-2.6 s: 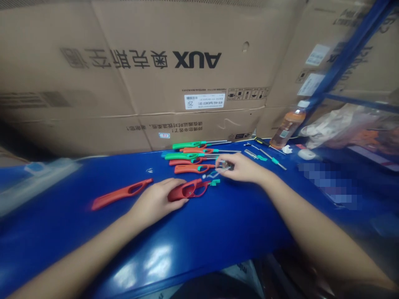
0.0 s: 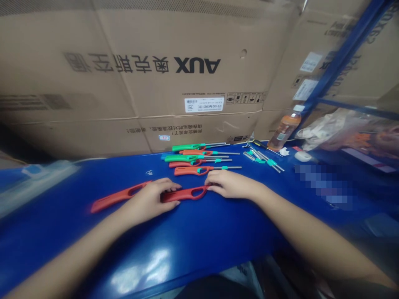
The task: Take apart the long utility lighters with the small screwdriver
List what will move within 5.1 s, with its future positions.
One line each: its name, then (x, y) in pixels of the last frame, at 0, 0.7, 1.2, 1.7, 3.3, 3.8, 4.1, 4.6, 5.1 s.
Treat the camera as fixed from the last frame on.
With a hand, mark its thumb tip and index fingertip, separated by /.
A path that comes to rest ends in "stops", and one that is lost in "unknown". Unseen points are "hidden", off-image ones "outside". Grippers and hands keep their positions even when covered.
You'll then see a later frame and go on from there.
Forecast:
red lighter casing: (181, 194) (180, 194) (179, 191) (183, 194) (118, 188) (117, 190) (114, 192) (109, 196) (109, 196)
orange utility lighter: (192, 170) (192, 170) (192, 170) (192, 170) (197, 187) stops
left hand: (180, 201)/(183, 190) (179, 201)/(181, 191) (175, 187)/(180, 187) (177, 197)/(187, 188) (108, 197)/(120, 192) (106, 198)/(114, 194) unknown
right hand: (209, 189)/(206, 191) (211, 188)/(209, 190) (208, 180)/(204, 181) (208, 188)/(205, 188) (205, 194)/(205, 185) stops

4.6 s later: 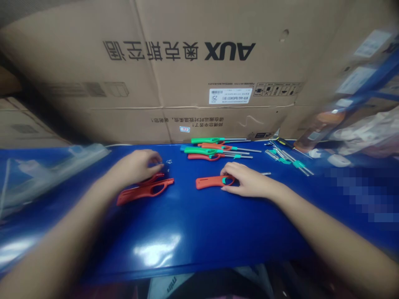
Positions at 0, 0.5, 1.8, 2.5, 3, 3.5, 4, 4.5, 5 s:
orange utility lighter: (215, 181) (216, 182) (216, 188) (217, 187) (216, 178) (215, 177) (209, 165) (200, 155) (210, 169)
left hand: (161, 167)/(159, 165) (171, 169)/(166, 168) (209, 192)/(212, 187) (221, 194)/(221, 184) (220, 183)/(218, 180) (219, 180)/(217, 178) (211, 170)/(211, 169) (203, 164)/(204, 165) (218, 181)/(215, 172)
right hand: (223, 189)/(223, 180) (224, 189)/(224, 182) (222, 201)/(224, 188) (221, 200)/(223, 186) (224, 186)/(229, 174) (232, 175)/(233, 176) (229, 171)/(230, 175) (231, 172)/(234, 177) (229, 167)/(230, 171)

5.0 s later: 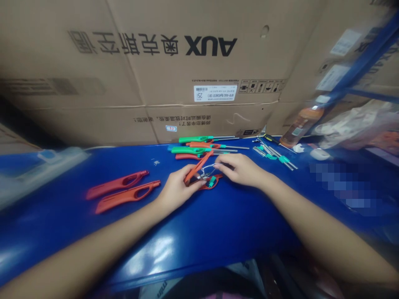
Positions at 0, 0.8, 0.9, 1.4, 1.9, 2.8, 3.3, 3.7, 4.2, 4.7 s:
orange utility lighter: (196, 169) (198, 170) (199, 172) (200, 175) (196, 168) (201, 179) (193, 170) (193, 176) stops
orange lighter casing half: (207, 185) (207, 185) (207, 185) (207, 185) (207, 185) (199, 200) (192, 193) hidden hidden hidden
lighter inner mechanism with metal tube: (209, 168) (215, 162) (212, 156) (244, 134) (209, 174) (247, 173) (243, 162) (247, 167) (264, 140) (264, 138)
green lighter trigger: (212, 181) (212, 181) (212, 181) (212, 181) (212, 181) (212, 181) (212, 181) (252, 179) (268, 153) hidden
left hand: (205, 181)/(202, 171) (208, 182)/(204, 169) (209, 184)/(205, 170) (206, 179)/(201, 182) (210, 183)/(205, 175) (206, 193)/(207, 171) (200, 182)/(196, 166) (195, 182)/(195, 171) (195, 183)/(196, 168) (193, 179)/(196, 167)
right hand: (216, 166)/(217, 170) (212, 159)/(217, 167) (210, 159)/(216, 166) (233, 137)/(242, 147) (203, 185)/(212, 183) (250, 192)/(252, 183) (243, 178)/(249, 174) (249, 181)/(257, 180) (262, 142)/(266, 142) (263, 142)/(264, 133)

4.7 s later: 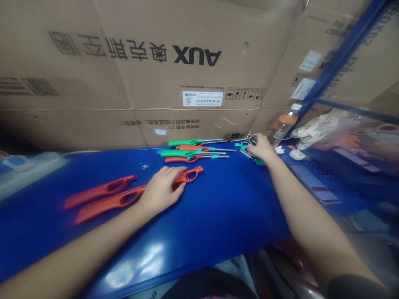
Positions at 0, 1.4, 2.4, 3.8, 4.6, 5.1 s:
orange utility lighter: (184, 176) (191, 179) (189, 181) (103, 176) (100, 179) (100, 179)
red utility lighter: (181, 159) (181, 159) (181, 159) (194, 175) (191, 188) (190, 188)
left hand: (183, 182)/(186, 170) (187, 186)/(191, 171) (191, 187)/(193, 176) (123, 167)/(126, 152) (184, 194)/(187, 188) (183, 194)/(185, 188)
right hand: (248, 145)/(249, 137) (210, 176)/(205, 172) (209, 178)/(210, 176) (211, 181)/(210, 173) (202, 195)/(198, 184) (202, 195)/(199, 184)

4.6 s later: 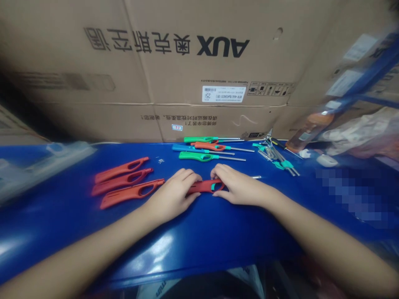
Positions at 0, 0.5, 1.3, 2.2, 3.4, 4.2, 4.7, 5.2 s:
red utility lighter: (206, 186) (205, 186) (206, 186) (207, 187) (208, 185) (199, 175) (192, 168) (199, 171)
left hand: (199, 192)/(202, 186) (198, 192)/(200, 186) (198, 190)/(201, 185) (198, 193)/(200, 188) (202, 190)/(202, 186) (195, 177)/(198, 179) (196, 176)/(195, 173) (204, 184)/(203, 176)
right hand: (216, 195)/(213, 183) (216, 194)/(214, 183) (217, 193)/(215, 184) (218, 194)/(216, 186) (216, 194)/(213, 180) (222, 174)/(223, 175) (218, 177)/(218, 179) (221, 170)/(224, 174)

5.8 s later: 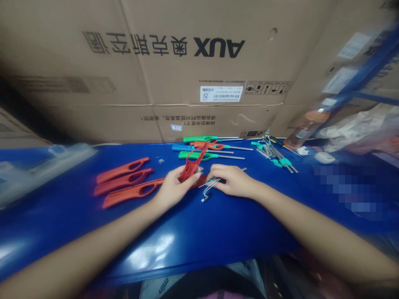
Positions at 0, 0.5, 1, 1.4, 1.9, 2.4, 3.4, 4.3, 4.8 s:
red utility lighter: (191, 168) (192, 168) (195, 172) (195, 175) (202, 179) stops
lighter inner mechanism with metal tube: (213, 182) (209, 179) (211, 185) (215, 182) (226, 194) (253, 148) hidden hidden hidden
green utility lighter: (196, 155) (196, 155) (196, 155) (196, 155) (196, 155) (196, 155) (198, 155) (206, 164) (205, 164)
left hand: (202, 174)/(201, 170) (205, 177)/(203, 173) (210, 182)/(204, 176) (207, 180)/(206, 173) (203, 189)/(201, 178) (194, 185)/(195, 178) (201, 185)/(201, 175) stops
right hand: (210, 185)/(207, 184) (211, 180)/(205, 176) (204, 188)/(211, 186) (209, 178)/(212, 184) (220, 206)/(222, 195) (251, 151)/(255, 153) (230, 160)/(227, 158) (223, 168)/(221, 166) (220, 175)/(217, 174)

